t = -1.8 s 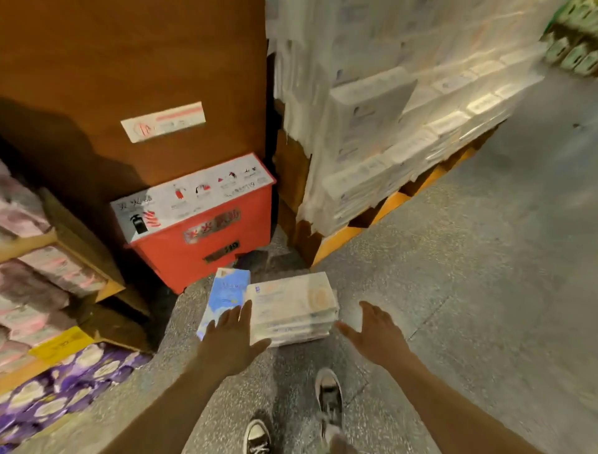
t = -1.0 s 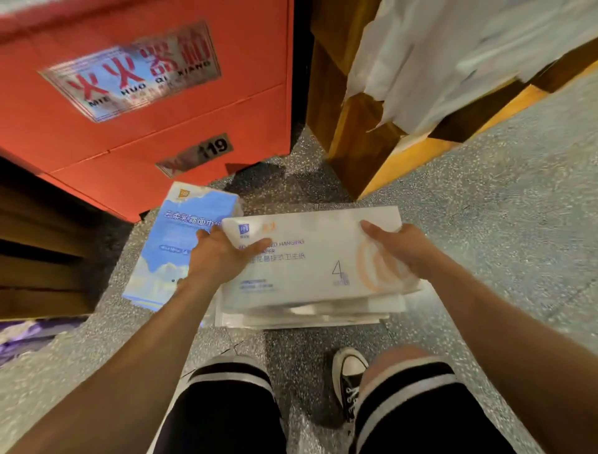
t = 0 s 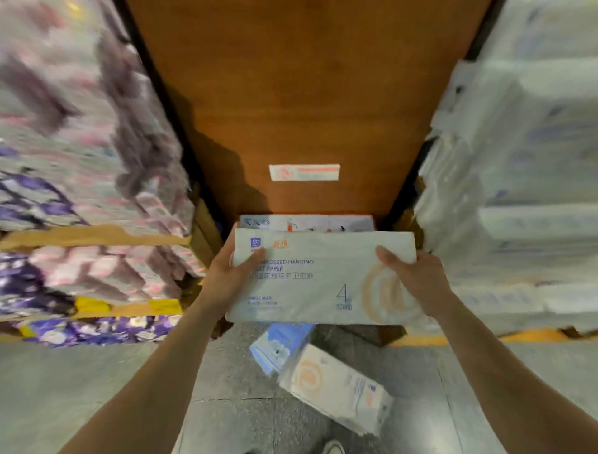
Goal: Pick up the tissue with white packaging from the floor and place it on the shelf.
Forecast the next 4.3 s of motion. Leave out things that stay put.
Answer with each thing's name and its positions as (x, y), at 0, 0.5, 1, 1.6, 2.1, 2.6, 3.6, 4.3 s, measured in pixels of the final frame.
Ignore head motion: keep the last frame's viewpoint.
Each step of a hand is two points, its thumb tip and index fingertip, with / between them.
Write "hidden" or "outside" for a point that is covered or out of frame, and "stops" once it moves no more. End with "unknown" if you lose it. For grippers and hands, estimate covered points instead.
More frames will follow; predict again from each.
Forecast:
white toilet paper pack: (324, 277) outside hidden hidden hidden hidden hidden hidden
left hand: (266, 252)/(259, 230) outside unknown
right hand: (378, 250)/(386, 260) outside/(19, 288) unknown

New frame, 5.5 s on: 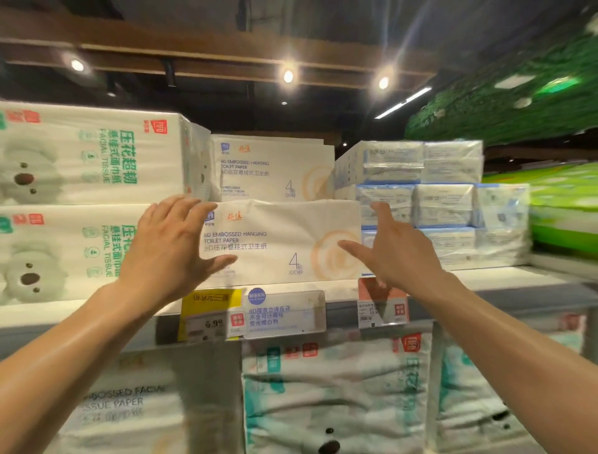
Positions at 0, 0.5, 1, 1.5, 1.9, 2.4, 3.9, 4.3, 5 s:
white toilet paper pack: (280, 242) (268, 236) stops
left hand: (238, 261)/(214, 206) outside/(385, 348) unknown
right hand: (341, 239)/(373, 201) outside/(586, 382) unknown

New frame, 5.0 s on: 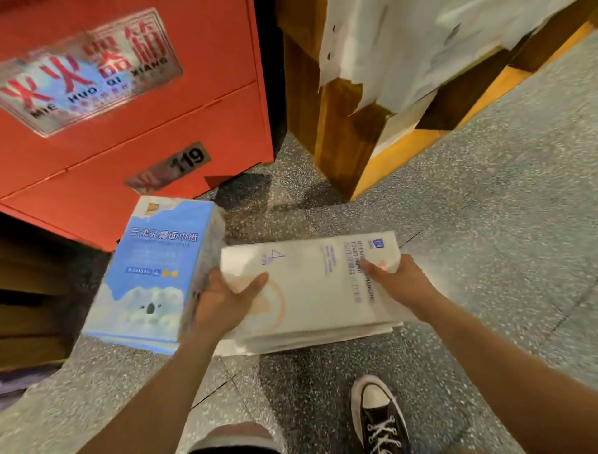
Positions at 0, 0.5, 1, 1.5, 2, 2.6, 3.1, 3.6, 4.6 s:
white toilet paper pack: (311, 286) (312, 250) hidden hidden hidden hidden hidden hidden hidden
left hand: (264, 273)/(220, 272) (158, 240)/(90, 235) unknown
right hand: (359, 263)/(365, 266) (449, 178)/(488, 162) unknown

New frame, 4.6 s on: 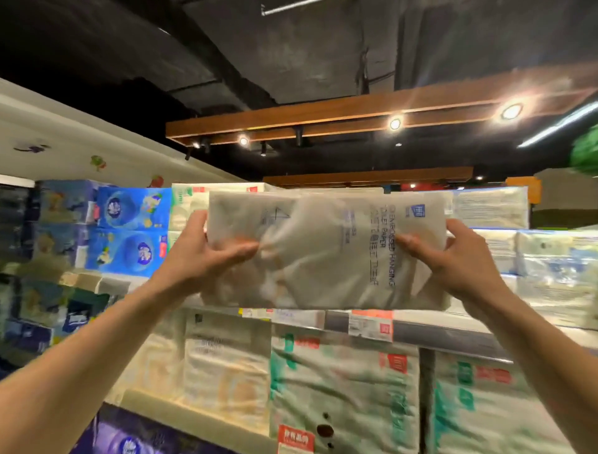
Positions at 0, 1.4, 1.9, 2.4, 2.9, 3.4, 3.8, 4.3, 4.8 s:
white toilet paper pack: (326, 250) (320, 211) (297, 212) hidden hidden hidden hidden hidden hidden
left hand: (260, 250)/(229, 223) (289, 215)/(276, 187) (291, 255)/(288, 227) outside unknown
right hand: (394, 239)/(408, 229) (350, 211)/(379, 197) (319, 268)/(339, 253) outside unknown

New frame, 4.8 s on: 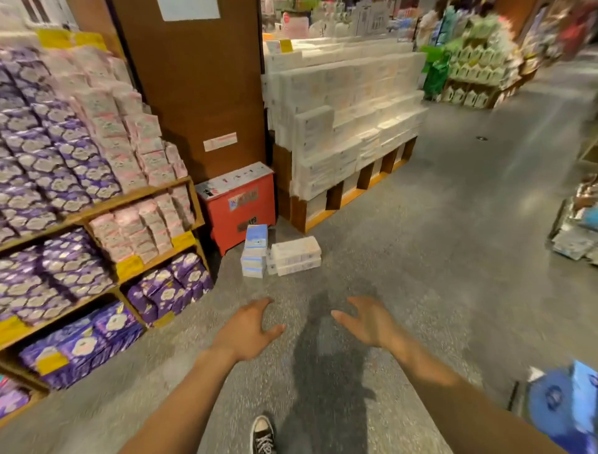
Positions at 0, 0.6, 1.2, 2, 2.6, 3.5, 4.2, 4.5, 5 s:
white toilet paper pack: (295, 251) (295, 251) (295, 251) (296, 250) (299, 244) (282, 134) (222, 190) (161, 343) hidden
left hand: (285, 325)/(271, 298) (289, 198)/(282, 192) (288, 183)/(281, 182) (284, 242)/(277, 243) (284, 237)/(280, 239) (260, 116)/(255, 124) (224, 190)/(212, 200) (208, 371)/(186, 418) unknown
right hand: (335, 312)/(347, 302) (322, 193)/(333, 198) (316, 177)/(323, 180) (306, 235)/(313, 236) (310, 230)/(314, 232) (300, 121)/(303, 125) (223, 150)/(223, 149) (164, 264)/(143, 265) unknown

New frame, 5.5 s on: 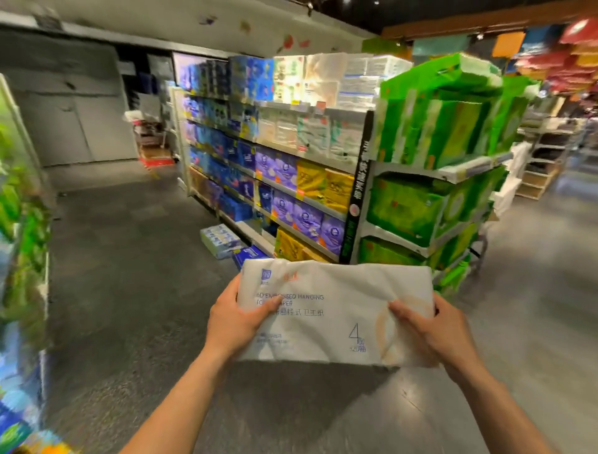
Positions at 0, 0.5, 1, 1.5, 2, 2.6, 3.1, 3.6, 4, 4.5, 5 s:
white toilet paper pack: (336, 313) (295, 176) (296, 116) (290, 84) (304, 77) (303, 91) (293, 89) (285, 89) hidden hidden hidden
left hand: (282, 298)/(265, 281) (267, 164)/(254, 155) (275, 108)/(265, 103) (274, 82)/(265, 74) (294, 77)/(293, 69) (298, 93)/(298, 86) (294, 90)/(293, 81) (291, 97)/(297, 87) (284, 140)/(307, 139) (294, 216)/(318, 219) (285, 343)/(314, 391)
right hand: (390, 306)/(403, 300) (325, 174)/(336, 174) (318, 113)/(325, 114) (307, 83)/(318, 81) (316, 75)/(333, 70) (316, 94)/(331, 85) (309, 92)/(327, 82) (299, 108)/(314, 98) (288, 150)/(304, 145) (290, 217)/(300, 229) (257, 361)/(221, 421)

